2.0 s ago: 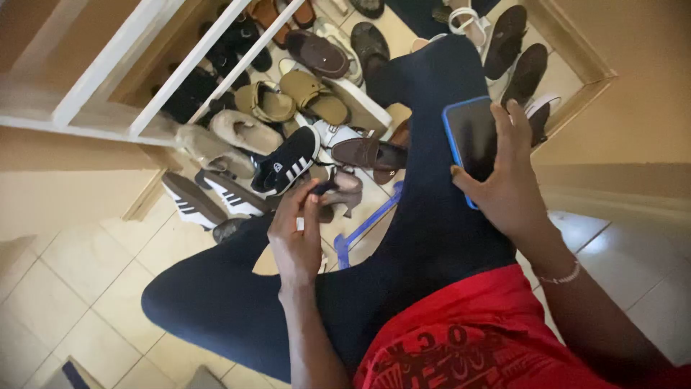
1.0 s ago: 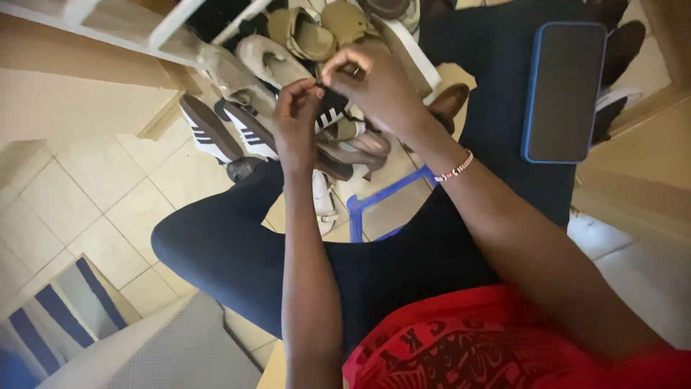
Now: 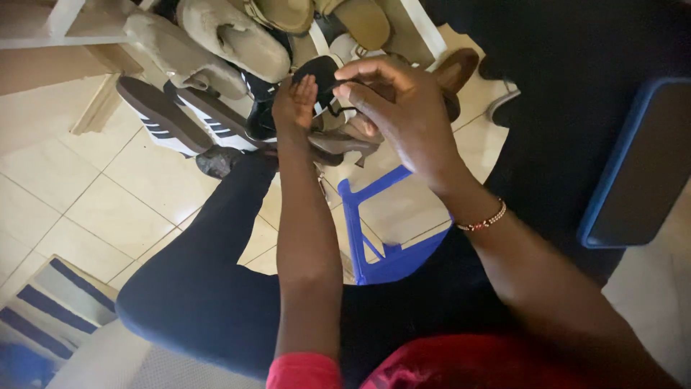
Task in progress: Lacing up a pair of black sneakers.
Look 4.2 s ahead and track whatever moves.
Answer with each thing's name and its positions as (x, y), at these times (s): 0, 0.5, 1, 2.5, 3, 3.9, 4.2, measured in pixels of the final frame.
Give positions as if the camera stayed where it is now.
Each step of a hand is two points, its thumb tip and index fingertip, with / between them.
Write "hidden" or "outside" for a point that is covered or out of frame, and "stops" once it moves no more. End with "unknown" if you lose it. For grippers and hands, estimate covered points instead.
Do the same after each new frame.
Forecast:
black sneaker with white stripes: (289, 99) (276, 116) outside outside outside outside outside
black shoelace: (338, 106) (347, 149) (347, 268) (322, 288) (317, 312) (303, 259) (303, 231)
left hand: (286, 78)/(296, 79) (275, 103)/(282, 94) (284, 284)/(297, 219) (289, 304)/(305, 255) (241, 258)/(265, 246) (261, 268)/(287, 272) (281, 270)/(310, 268)
right hand: (346, 90)/(339, 76) (332, 108)/(329, 95) (346, 264)/(343, 250) (327, 280)/(317, 277) (298, 311)/(266, 300) (318, 266)/(283, 223) (309, 231)/(289, 199)

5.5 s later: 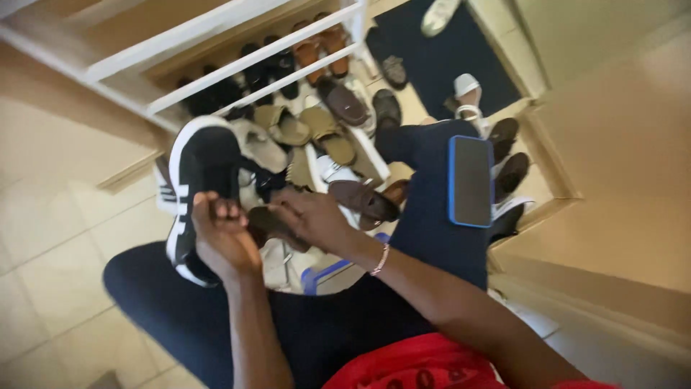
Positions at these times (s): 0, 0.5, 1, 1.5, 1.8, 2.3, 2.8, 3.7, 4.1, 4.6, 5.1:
black sneaker with white stripes: (203, 194) (253, 197) (216, 199) (216, 188) (241, 186) (220, 179) (214, 190) (284, 155) (296, 162) (296, 173) (273, 177)
black shoelace: (262, 182) (281, 186) (278, 195) (275, 203) (284, 193) (285, 190) (295, 226) (316, 185) (328, 193) (333, 190) (316, 197)
left hand: (197, 204)/(211, 201) (259, 205)/(276, 207) (214, 200)/(231, 202) (225, 191)/(246, 194) (248, 192)/(266, 197) (202, 188)/(238, 194) (208, 204)/(235, 210) (256, 181)/(245, 178) (241, 193)/(246, 179) (249, 194)/(264, 164) (237, 210)/(243, 179)
right hand: (272, 211)/(274, 202) (276, 193)/(282, 175) (286, 223)/(295, 215) (293, 234)/(301, 228) (284, 208)/(292, 187) (300, 222)/(312, 221) (290, 199)/(291, 174) (330, 145)/(320, 131) (338, 141)/(330, 124) (336, 136)/(324, 132) (340, 137)/(310, 141)

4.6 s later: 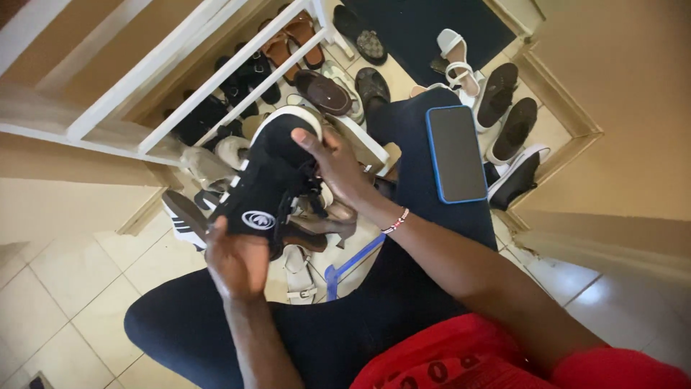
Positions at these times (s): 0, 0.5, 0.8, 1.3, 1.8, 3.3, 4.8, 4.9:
black sneaker with white stripes: (268, 184) (248, 192) (190, 213) (160, 224) (224, 206) (275, 209) (292, 234) (282, 230)
black shoelace: (311, 192) (300, 201) (256, 214) (272, 207) (265, 194) (274, 226) (274, 198) (266, 211)
left hand: (220, 218)/(232, 181) (216, 234)/(219, 200) (165, 256)/(163, 220) (139, 271)/(139, 227) (229, 239)/(223, 224) (266, 221)/(254, 226) (254, 217)/(270, 228) (245, 214)/(263, 223)
right hand: (300, 135)/(292, 132) (309, 135)/(281, 144) (269, 207)/(271, 210) (335, 219)/(336, 208) (276, 202)/(272, 202) (274, 212)/(282, 229) (278, 182)/(282, 177) (286, 174)/(295, 169)

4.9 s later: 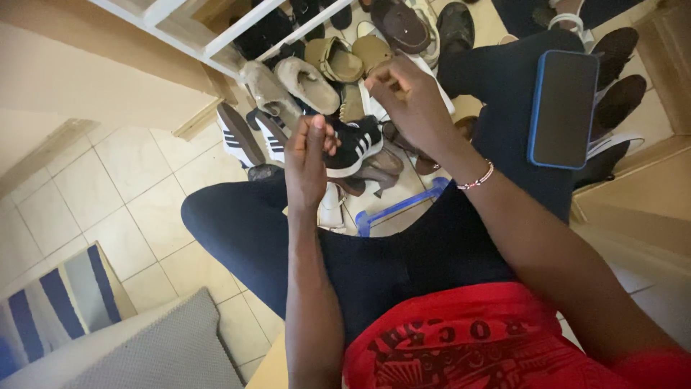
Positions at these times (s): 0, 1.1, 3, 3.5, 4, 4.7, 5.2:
black sneaker with white stripes: (348, 146) (319, 130) (325, 119) (319, 128) (324, 112) (356, 95) (363, 92)
black shoelace: (337, 122) (349, 123) outside hidden hidden (323, 111) (330, 117)
left hand: (317, 121)/(330, 136) (358, 145)/(358, 147) (311, 115)/(305, 103) (304, 123)/(299, 108) (308, 111)/(301, 98) (320, 120)/(320, 114) (326, 120)/(327, 119)
right hand: (368, 86)/(375, 85) (343, 134)/(339, 157) unknown

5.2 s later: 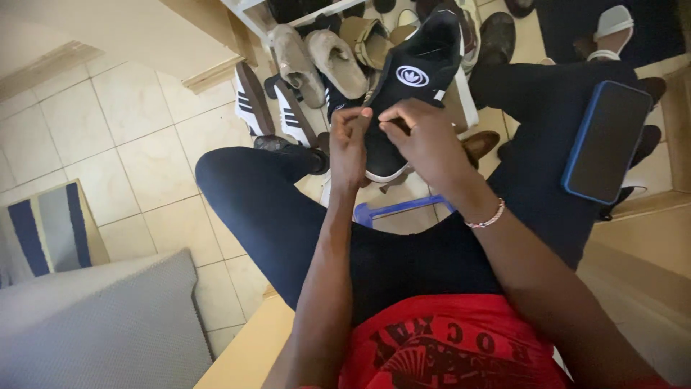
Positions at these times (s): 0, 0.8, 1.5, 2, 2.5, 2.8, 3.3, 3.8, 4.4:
black sneaker with white stripes: (410, 95) (409, 92) (410, 96) (401, 98) (400, 108) (408, 114) (373, 140) (360, 129) (309, 129)
black shoelace: (373, 112) (373, 117) (371, 109) (384, 98) (416, 96) (433, 102) (413, 116) (384, 107) (392, 83)
left hand: (365, 114)/(365, 113) (361, 113)/(363, 118) (364, 114)/(371, 110) (379, 115)/(377, 102) (421, 156)/(373, 83) (419, 179)/(377, 92) (378, 172)/(335, 82) (326, 101)/(346, 79) (256, 94)/(291, 73)
right hand: (382, 129)/(384, 120) (382, 123)/(387, 111) (380, 116)/(389, 111) (386, 111)/(384, 89) (413, 88)/(411, 80) (434, 85)/(428, 83) (429, 92)/(425, 88) (405, 108)/(398, 101) (462, 64)/(460, 71)

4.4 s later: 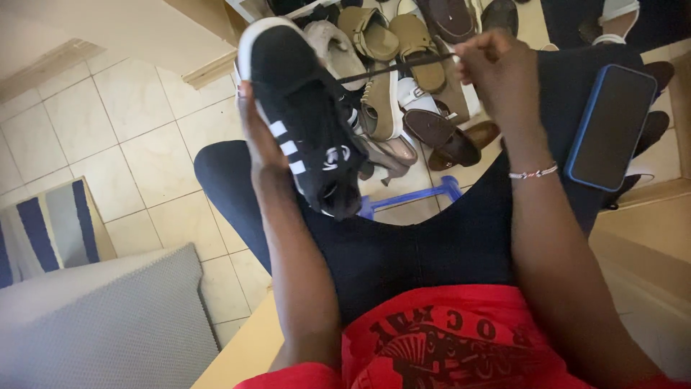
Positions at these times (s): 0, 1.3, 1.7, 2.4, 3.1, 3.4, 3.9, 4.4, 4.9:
black sneaker with white stripes: (304, 119) (331, 117) (327, 116) (334, 121) (349, 130) (350, 132) (348, 130) stops
black shoelace: (389, 70) (367, 97) (386, 81) (381, 111) (377, 110) (391, 116) (391, 119) (383, 109) (402, 109)
left hand: (250, 84)/(285, 62) (284, 78)/(322, 64) (276, 77)/(320, 63) (284, 76)/(331, 62) (307, 82)/(352, 77) (311, 83)/(374, 89) (310, 85)/(347, 78) (304, 86)/(339, 75) (299, 86)/(340, 75)
right hand: (460, 49)/(457, 57) (377, 103)/(368, 78) (436, 63)/(438, 63) (394, 90)/(395, 84) (386, 107)/(385, 108) (391, 98)/(395, 134) (392, 104)/(392, 117) (390, 113)/(390, 111) (404, 96)/(412, 93)

